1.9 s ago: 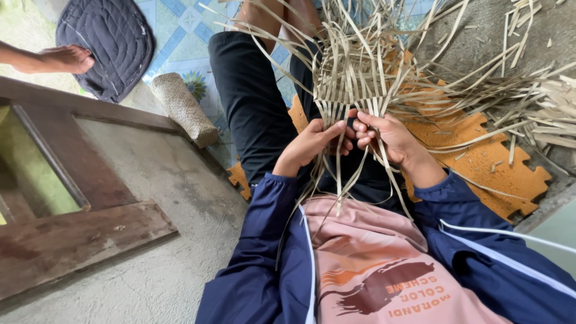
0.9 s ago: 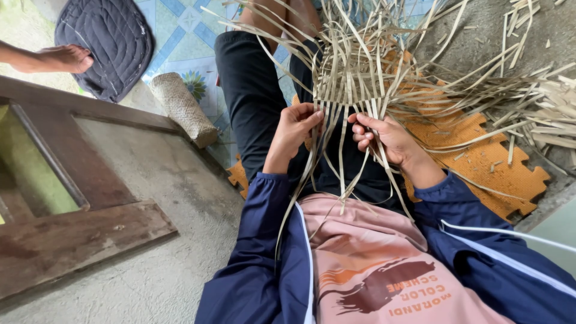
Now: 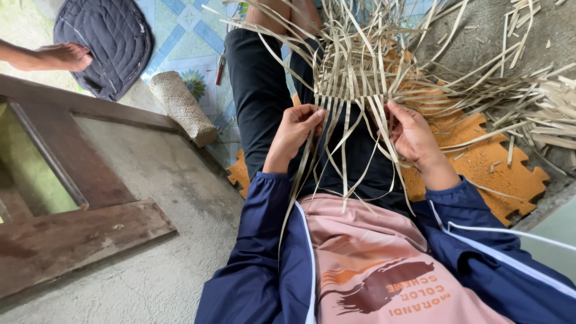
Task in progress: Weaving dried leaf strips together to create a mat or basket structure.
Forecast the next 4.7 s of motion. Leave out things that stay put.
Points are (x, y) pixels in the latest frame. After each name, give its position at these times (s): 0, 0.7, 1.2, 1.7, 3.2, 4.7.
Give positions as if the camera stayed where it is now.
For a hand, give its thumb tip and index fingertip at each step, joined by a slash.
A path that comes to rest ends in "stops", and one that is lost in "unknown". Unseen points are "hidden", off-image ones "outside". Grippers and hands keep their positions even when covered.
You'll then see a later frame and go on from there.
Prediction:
left hand: (324, 111)/(326, 115) (316, 100)/(323, 113) (333, 114)/(330, 117) (336, 109)/(334, 121) (341, 115)/(340, 129) (308, 106)/(316, 99)
right hand: (394, 102)/(386, 107) (392, 95)/(377, 110) (368, 111)/(372, 115) (365, 100)/(360, 113) (412, 185)/(403, 157) (324, 154)/(324, 150)

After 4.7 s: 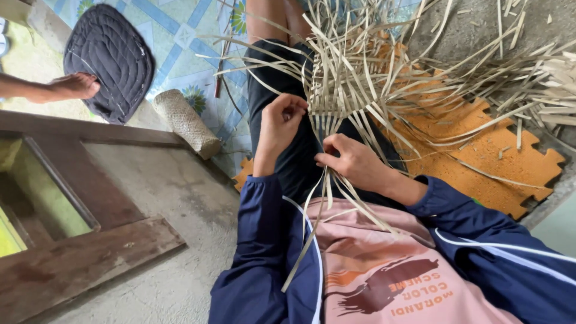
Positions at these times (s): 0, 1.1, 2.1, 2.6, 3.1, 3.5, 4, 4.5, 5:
partly woven dried leaf strip basket: (342, 90) (350, 83) (356, 92) (348, 92) (350, 91) (345, 87) (345, 92) (336, 98) (334, 96)
left hand: (300, 114)/(307, 107) (351, 106)/(352, 113) (322, 84)/(364, 45) (334, 109)/(340, 120) (343, 111)/(341, 115) (350, 124)/(347, 121) (326, 106)/(330, 97) (301, 115)/(300, 111) (304, 120)/(304, 113)
right hand: (319, 160)/(319, 155) (324, 163)/(322, 165) (326, 168)/(319, 163) (326, 166)/(323, 165) (329, 166)/(322, 166) (322, 169)/(319, 165) (325, 168)/(321, 166) (322, 173)/(324, 168) (336, 175)/(336, 170)

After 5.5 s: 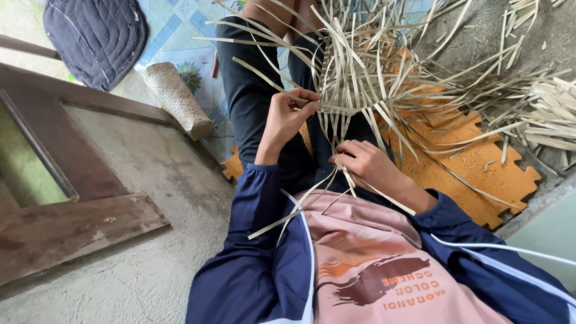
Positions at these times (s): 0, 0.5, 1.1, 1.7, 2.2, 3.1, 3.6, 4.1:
partly woven dried leaf strip basket: (350, 86) (350, 88) (355, 88) (359, 85) (361, 85) (369, 83) stops
left hand: (316, 107)/(318, 98) (312, 107)/(319, 101) (334, 113)/(336, 99) (338, 103)/(333, 104) (338, 102)/(334, 107) (357, 102)/(344, 103) (358, 96)/(353, 91) (351, 99)/(349, 93)
right hand: (339, 167)/(340, 163) (330, 168)/(334, 165) (330, 168)/(333, 164) (332, 170)/(329, 163) (334, 169)/(330, 163) (333, 166)/(329, 163) (332, 170)/(329, 164) (396, 89)/(400, 66)

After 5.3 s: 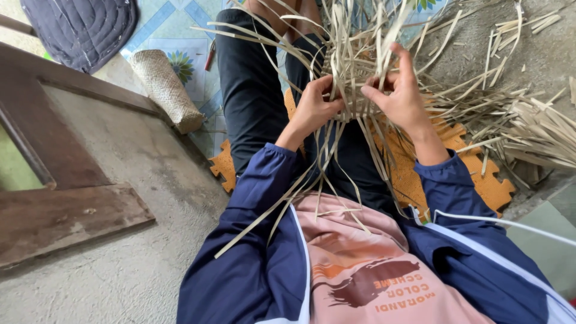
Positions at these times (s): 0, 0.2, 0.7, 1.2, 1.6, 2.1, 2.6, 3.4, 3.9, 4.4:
partly woven dried leaf strip basket: (356, 86) (356, 86) (352, 85) (347, 83) (359, 76) (361, 77) (351, 82) (350, 76) (344, 81) (345, 83)
left hand: (344, 102)/(347, 91) (342, 104)/(346, 92) (351, 101)/(344, 97) (344, 95)/(336, 91) (336, 92)/(324, 53) (343, 99)/(334, 46) (329, 103)/(320, 47) (341, 102)/(341, 101) (322, 103)/(317, 104) (320, 111)/(318, 112)
right hand: (366, 90)/(391, 39) (375, 85)/(411, 31) (358, 98)/(358, 91) (357, 99)/(355, 89) (397, 100)/(392, 82) (382, 105)/(372, 95) (378, 108)/(370, 100) (373, 103)/(366, 96) (376, 99)/(365, 96) (378, 92)/(369, 92)

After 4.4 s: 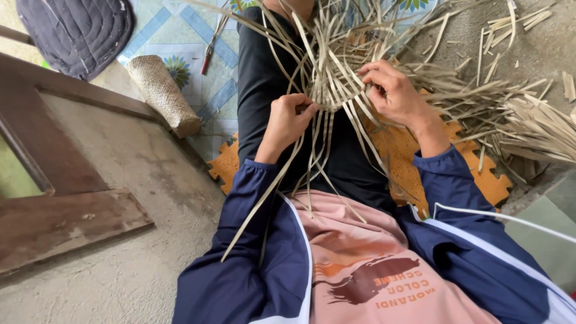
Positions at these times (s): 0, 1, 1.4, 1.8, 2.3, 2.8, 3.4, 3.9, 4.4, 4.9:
left hand: (315, 107)/(313, 109) (321, 113)/(321, 118) (324, 116)/(325, 119) (326, 117)/(323, 121) (326, 118)/(323, 124) (325, 116)/(321, 119) (316, 108)/(315, 107) (318, 108)/(315, 107) (324, 111)/(316, 115) (324, 119)/(317, 122)
right hand: (371, 88)/(363, 88) (399, 80)/(403, 69) (352, 100)/(353, 99) (341, 109)/(346, 107) (349, 102)/(354, 102) (347, 93)/(350, 93) (329, 109)/(326, 103) (325, 99)/(325, 97) (324, 107)/(326, 105) (325, 130)/(324, 130)

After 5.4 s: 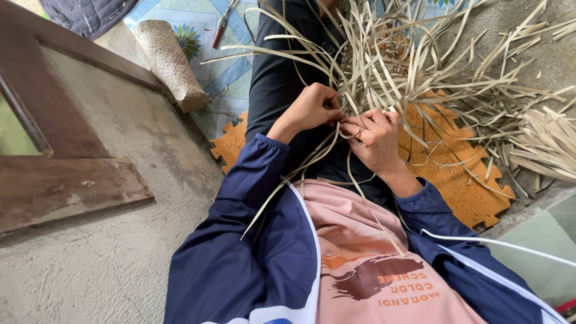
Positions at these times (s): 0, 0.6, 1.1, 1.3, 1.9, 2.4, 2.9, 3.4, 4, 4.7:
left hand: (341, 116)/(336, 115) (347, 119)/(340, 107) (345, 124)/(347, 112) (344, 126)/(345, 119) (342, 127)/(351, 124) (345, 124)/(347, 123) (345, 122)/(334, 126) (344, 125)/(343, 125) (345, 127)/(339, 126) (350, 126)/(347, 120)
right hand: (339, 130)/(339, 129) (342, 123)/(345, 119) (354, 117)/(354, 114) (354, 115)/(356, 116) (363, 122)/(364, 114) (350, 131)/(356, 140) (349, 133)/(355, 135) (360, 123)/(360, 124) (357, 135)/(363, 118) (394, 205)/(405, 207)

